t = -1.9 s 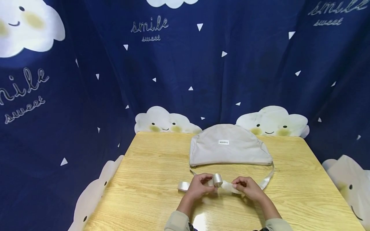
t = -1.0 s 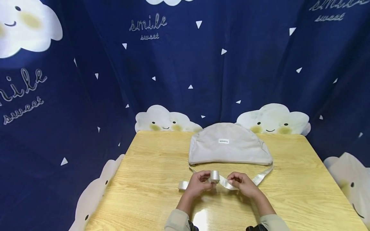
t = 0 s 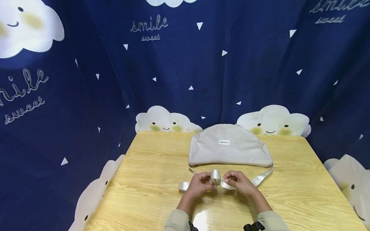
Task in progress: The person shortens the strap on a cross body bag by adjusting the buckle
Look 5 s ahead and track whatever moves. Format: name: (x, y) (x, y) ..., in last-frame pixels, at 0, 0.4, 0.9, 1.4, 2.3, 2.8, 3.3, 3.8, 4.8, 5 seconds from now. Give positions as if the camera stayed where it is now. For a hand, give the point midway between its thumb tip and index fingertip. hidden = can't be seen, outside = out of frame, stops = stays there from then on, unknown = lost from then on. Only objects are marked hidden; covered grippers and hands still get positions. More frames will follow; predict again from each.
light grey cross body bag with strap: (230, 148) (229, 149) (228, 149) (226, 150) (226, 151) (223, 152) stops
right hand: (227, 180) (223, 179) (229, 185) (222, 182) (228, 185) (220, 182) (230, 187) (226, 184) (220, 185) (218, 185)

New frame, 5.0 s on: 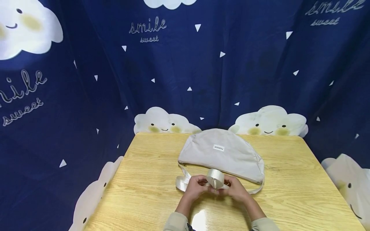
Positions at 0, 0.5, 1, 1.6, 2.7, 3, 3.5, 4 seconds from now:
left hand: (214, 184) (215, 185) (215, 185) (216, 184) (209, 184) (206, 186) (203, 187) (192, 187)

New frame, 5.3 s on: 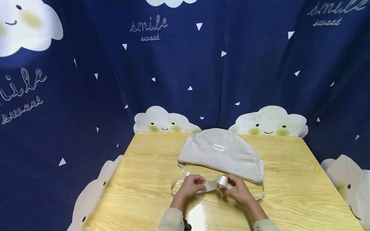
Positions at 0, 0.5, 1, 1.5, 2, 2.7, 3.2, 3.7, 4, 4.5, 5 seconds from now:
left hand: (207, 184) (208, 186) (198, 184) (193, 184) (208, 184) (214, 185) (212, 185) (204, 184) (198, 182) (196, 181) (214, 183)

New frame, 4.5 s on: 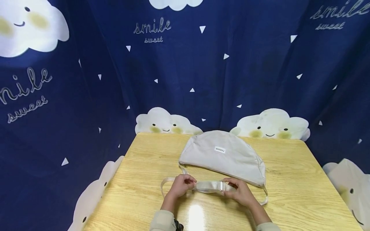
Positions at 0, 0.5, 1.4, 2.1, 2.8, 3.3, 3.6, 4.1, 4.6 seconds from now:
left hand: (198, 183) (215, 186) (220, 185) (216, 186) stops
right hand: (224, 187) (223, 187) (221, 184) (235, 189) (235, 187) (232, 187) stops

